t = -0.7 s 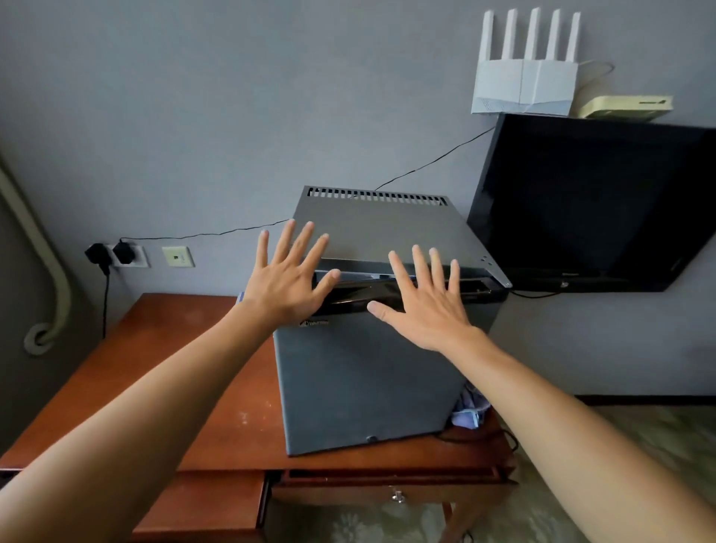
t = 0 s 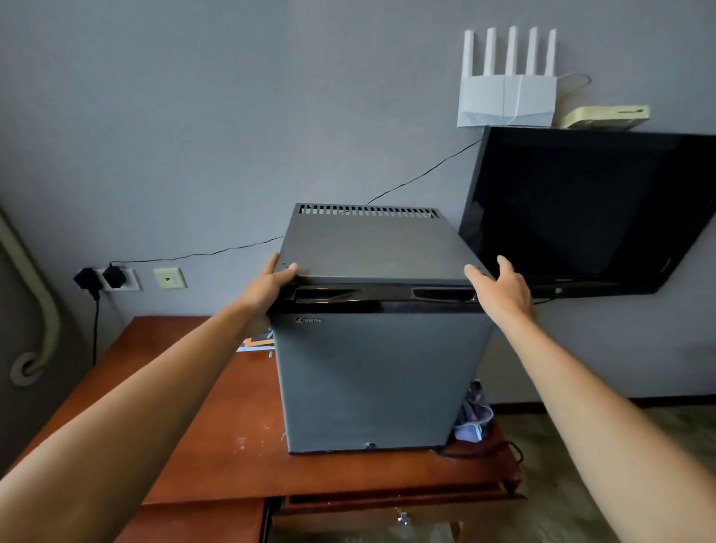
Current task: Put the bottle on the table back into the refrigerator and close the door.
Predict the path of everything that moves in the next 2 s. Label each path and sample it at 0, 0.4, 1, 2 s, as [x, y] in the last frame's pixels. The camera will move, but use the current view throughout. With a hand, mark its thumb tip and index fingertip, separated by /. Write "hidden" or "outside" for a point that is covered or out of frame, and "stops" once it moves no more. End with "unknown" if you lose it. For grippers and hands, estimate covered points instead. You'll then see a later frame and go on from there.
left hand: [299, 268]/[291, 253] [297, 273]/[284, 254] [288, 265]/[285, 260] [286, 270]/[278, 261]
right hand: [470, 266]/[495, 260] [468, 275]/[469, 276] [476, 268]/[475, 274] [490, 283]/[496, 284]

